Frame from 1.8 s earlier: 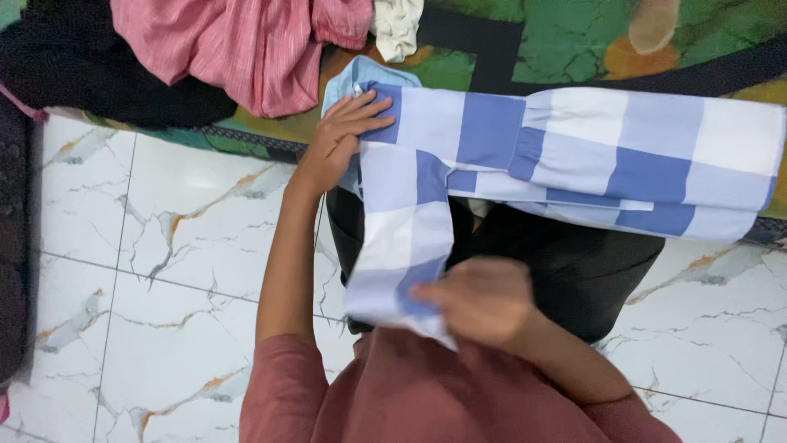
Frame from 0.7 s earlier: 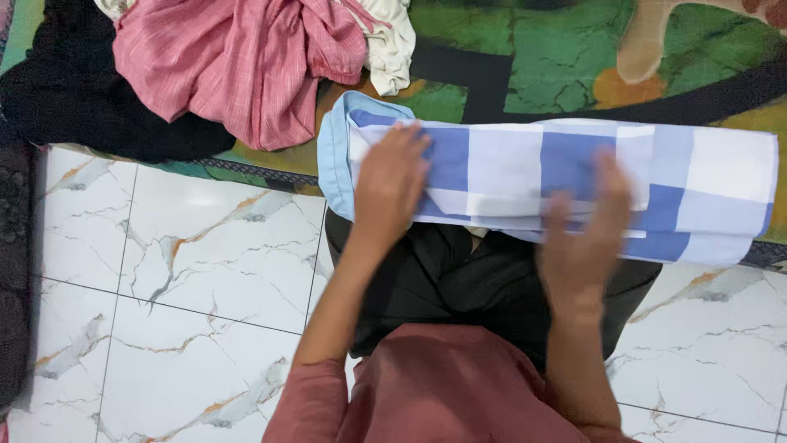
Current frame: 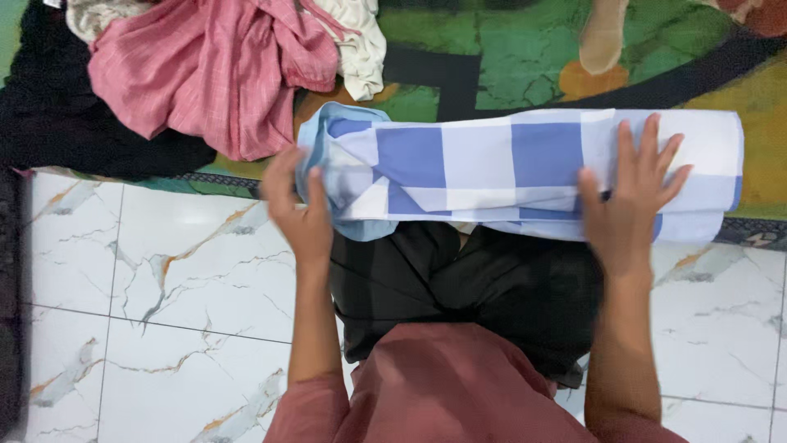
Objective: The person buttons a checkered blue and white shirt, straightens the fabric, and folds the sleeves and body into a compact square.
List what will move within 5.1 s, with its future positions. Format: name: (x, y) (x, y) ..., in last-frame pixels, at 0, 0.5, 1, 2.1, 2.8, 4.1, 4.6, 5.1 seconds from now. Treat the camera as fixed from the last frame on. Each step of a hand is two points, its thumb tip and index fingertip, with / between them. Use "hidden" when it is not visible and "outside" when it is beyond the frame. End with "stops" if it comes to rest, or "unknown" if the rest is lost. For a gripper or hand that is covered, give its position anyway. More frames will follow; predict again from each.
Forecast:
blue and white checkered shirt: (523, 172) (538, 175) (622, 175) (616, 185) (620, 188) (632, 193) (637, 202) (635, 203)
left hand: (326, 176)/(307, 157) (397, 194)/(389, 175) (590, 216)/(602, 144) (507, 236)/(496, 229) (560, 224)/(566, 174) (549, 150)/(536, 140) (545, 170)/(551, 147) (545, 178)/(534, 159)
right hand: (571, 175)/(613, 128) (422, 197)/(422, 141) (609, 201)/(619, 183) (622, 212)/(628, 202) (620, 252)/(609, 251) (625, 171)/(633, 140) (608, 150)/(607, 137) (616, 146)/(615, 139)

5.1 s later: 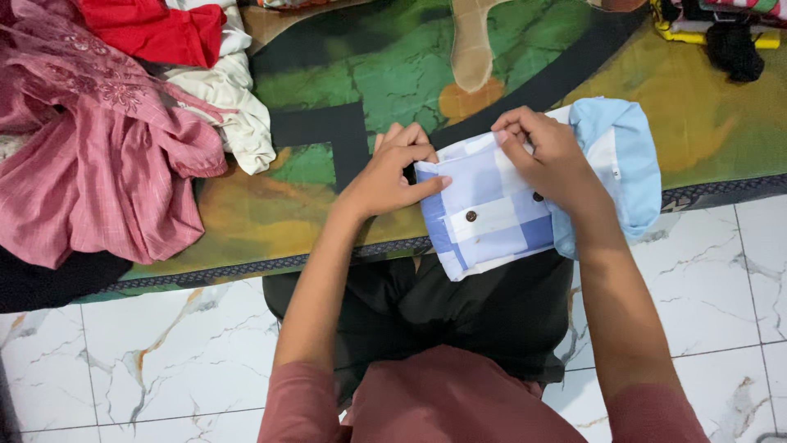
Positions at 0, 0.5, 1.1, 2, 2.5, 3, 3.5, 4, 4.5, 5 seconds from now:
blue and white checkered shirt: (535, 187) (533, 185) (525, 183) (522, 173) (516, 190) (522, 185) (509, 191) (460, 187) (425, 171) (424, 164)
left hand: (443, 188)/(431, 170) (450, 186)/(442, 170) (475, 202)/(449, 149) (498, 210)/(466, 148) (566, 227)/(530, 161) (528, 180)/(517, 137) (505, 189)/(510, 148) (387, 187)/(364, 168) (417, 227)/(360, 158) (338, 197)/(323, 178)
right hand: (499, 137)/(498, 129) (508, 146)/(505, 130) (489, 149)/(491, 129) (628, 167)/(636, 112) (642, 159)/(648, 131) (647, 125)/(634, 113) (635, 127)/(617, 124) (503, 131)/(510, 124) (392, 183)/(384, 129) (473, 116)/(482, 85)

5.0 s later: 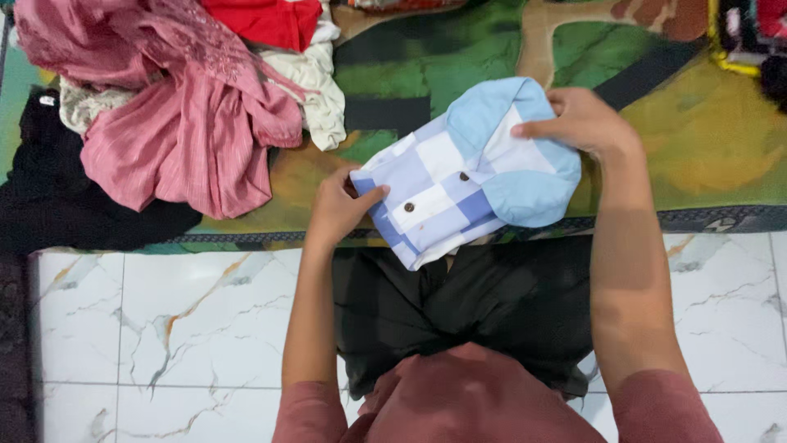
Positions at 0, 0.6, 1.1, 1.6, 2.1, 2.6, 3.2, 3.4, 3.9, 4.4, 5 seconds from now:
blue and white checkered shirt: (465, 172) (477, 109) (470, 157) (468, 163) (469, 159) (463, 162) (457, 153) (458, 114) (480, 167) (500, 164) (462, 55)
left hand: (384, 190)/(370, 173) (361, 163)/(349, 150) (398, 213)/(398, 196) (447, 161)/(418, 121) (410, 137)/(382, 107) (388, 138)/(356, 112) (386, 168)/(379, 148) (371, 161)/(355, 114) (408, 261)/(409, 227) (408, 241)/(437, 220) outside
right hand: (517, 133)/(527, 109) (544, 118)/(547, 76) (608, 180)/(601, 136) (480, 156)/(498, 117) (455, 148)/(450, 120) (516, 132)/(541, 99) (511, 144)/(514, 130) (536, 119)/(539, 94) (626, 151)/(633, 133) (478, 272)/(446, 236) (536, 230)/(492, 212)

